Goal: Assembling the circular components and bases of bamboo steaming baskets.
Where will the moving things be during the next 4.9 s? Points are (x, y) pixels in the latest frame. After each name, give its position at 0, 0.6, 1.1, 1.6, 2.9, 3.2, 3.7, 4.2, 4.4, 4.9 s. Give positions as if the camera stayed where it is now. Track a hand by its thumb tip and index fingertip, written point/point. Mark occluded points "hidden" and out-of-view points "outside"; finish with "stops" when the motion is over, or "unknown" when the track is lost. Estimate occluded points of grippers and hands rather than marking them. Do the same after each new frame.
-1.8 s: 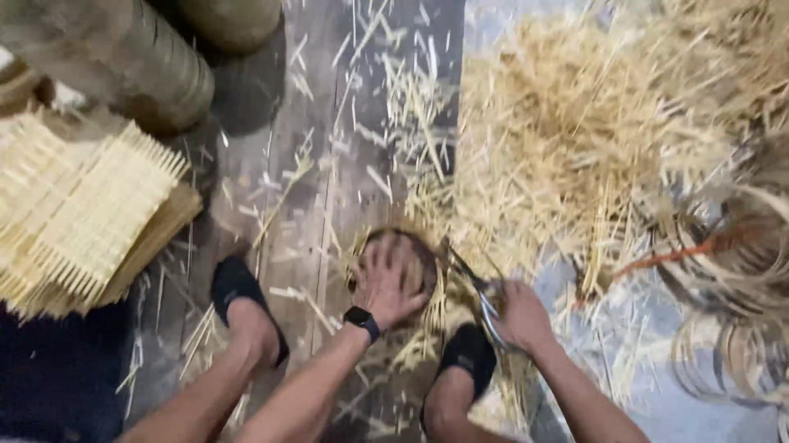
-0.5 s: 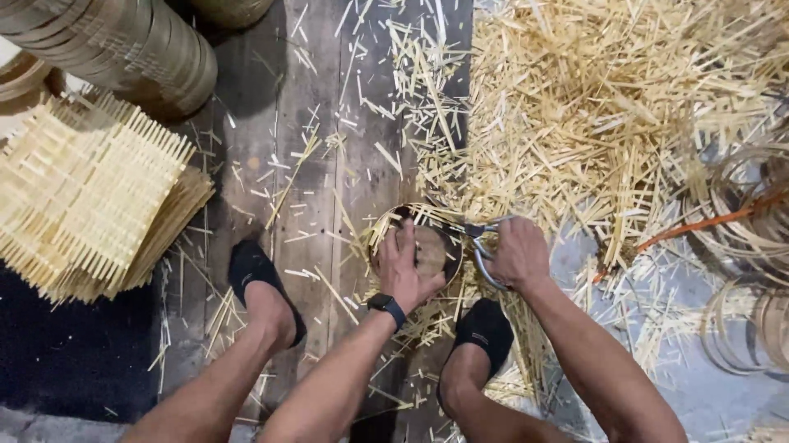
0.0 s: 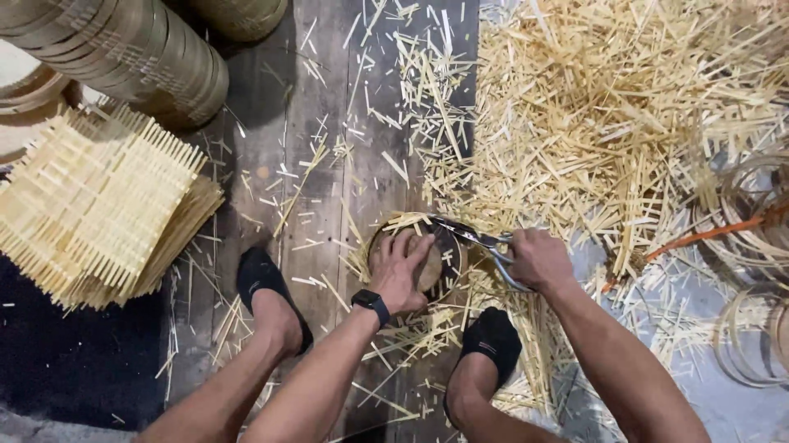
large metal scissors: (486, 244) (474, 239) (483, 243) (489, 247) (566, 233) stops
dark round wooden mold: (415, 258) (418, 258) (413, 256) (414, 259) (432, 277) (436, 276) (435, 280) (431, 272) (431, 272) (440, 268)
round woven bamboo tray: (415, 258) (418, 258) (413, 256) (414, 259) (432, 277) (436, 276) (435, 281) (430, 274) (430, 274) (431, 244)
left hand: (422, 298)/(429, 230) (436, 284)/(420, 225) (408, 300)/(443, 242) (434, 287)/(427, 230) (444, 228)/(435, 229) (452, 231)/(440, 231) (395, 266)/(388, 261) (408, 304)/(415, 304) (399, 291)/(402, 285) (403, 249)/(409, 238)
right hand: (505, 254)/(519, 242) (483, 253)/(511, 231) (488, 249)/(508, 242) (495, 255)/(517, 246) (470, 264)/(474, 254) (472, 260)/(477, 262) (476, 286)/(477, 288) (465, 297)/(464, 303) (468, 295)/(467, 305) (442, 291)/(468, 265)

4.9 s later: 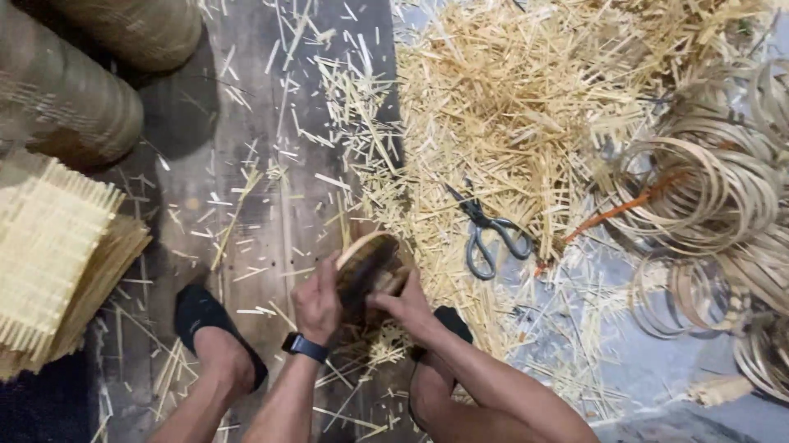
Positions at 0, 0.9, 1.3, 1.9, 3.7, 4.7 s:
dark round wooden mold: (370, 277) (387, 282) (344, 276) hidden hidden hidden
round woven bamboo tray: (359, 256) outside outside outside hidden hidden
square woven bamboo mat: (43, 252) (43, 252) outside (336, 272) (349, 257) (349, 257)
small bunch of bamboo hoops: (668, 298) (668, 298) (668, 298) (668, 298) (592, 347) (617, 324)
left hand: (329, 265)/(335, 253) (359, 264)/(365, 280) (91, 253)/(1, 224) (330, 341)/(337, 320) (196, 274)/(192, 285) (223, 279)/(211, 276)
right hand: (374, 300)/(397, 269) (421, 280)/(396, 273) (384, 301)/(378, 302) (390, 271)/(397, 274) (600, 361)/(596, 359) (609, 339)/(609, 333)

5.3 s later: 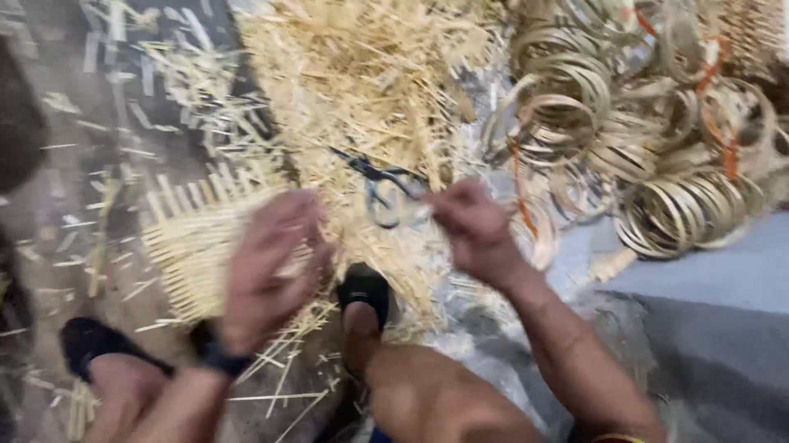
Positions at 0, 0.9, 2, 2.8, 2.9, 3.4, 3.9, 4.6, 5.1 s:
large metal scissors: (377, 180) (377, 180) (377, 180) (377, 180) (377, 180) (377, 180) (377, 180) (373, 208) (388, 220)
dark round wooden mold: hidden hidden hidden hidden hidden hidden hidden (249, 288) (250, 257)
square woven bamboo mat: (216, 252) (216, 252) (216, 252) (216, 252) (216, 252) (242, 238) (241, 258) (249, 288) (246, 253)
thin bamboo hoop: (376, 221) (218, 237) (250, 267) (260, 265) (252, 270) (255, 252) (250, 259) (252, 290) (250, 257)
left hand: (316, 254)/(308, 214) (112, 254)/(143, 250) (200, 282)/(192, 276) (212, 282)/(201, 282) (206, 279)/(196, 279) (222, 219)/(233, 217) (225, 217)/(226, 231) (245, 317)/(251, 299) (284, 267)/(229, 225)
right hand: (444, 219)/(432, 203) (281, 170)/(269, 197) (290, 241)/(292, 232) (298, 244)/(302, 237) (287, 248)/(293, 236) (250, 315)/(234, 271) (250, 214)/(256, 219) (392, 224)/(400, 206) (393, 240)/(395, 237)

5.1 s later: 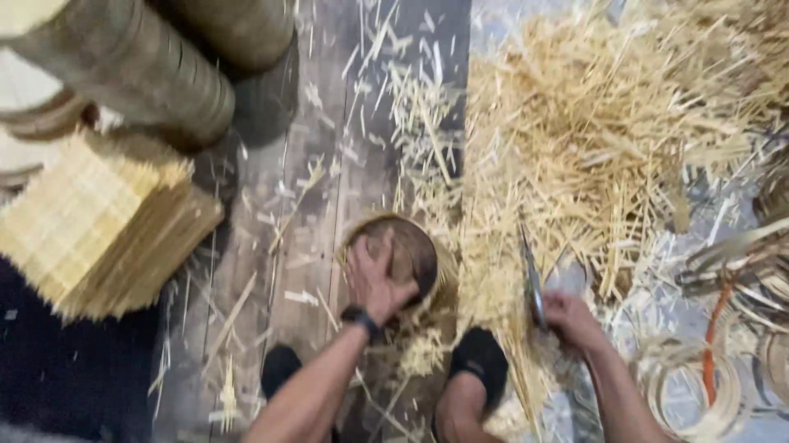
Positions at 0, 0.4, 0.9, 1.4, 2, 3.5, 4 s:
large metal scissors: (534, 283) (472, 272) (456, 260) (459, 260) (470, 261) (454, 260) (457, 263)
square woven bamboo mat: (392, 260) (396, 268) (396, 271) (395, 271) (391, 266) (388, 270) (380, 271)
left hand: (415, 285)/(389, 227) (421, 295)/(388, 236) (407, 300)/(397, 238) (391, 309)/(410, 250) (418, 284)/(375, 234) (405, 304)/(405, 251) (402, 304)/(394, 244)
right hand: (530, 308)/(533, 305) (466, 285)/(494, 266) (457, 264)/(484, 250) (465, 264)/(486, 250) (468, 265)/(490, 250) (462, 264)/(485, 256) (461, 264)/(480, 259)

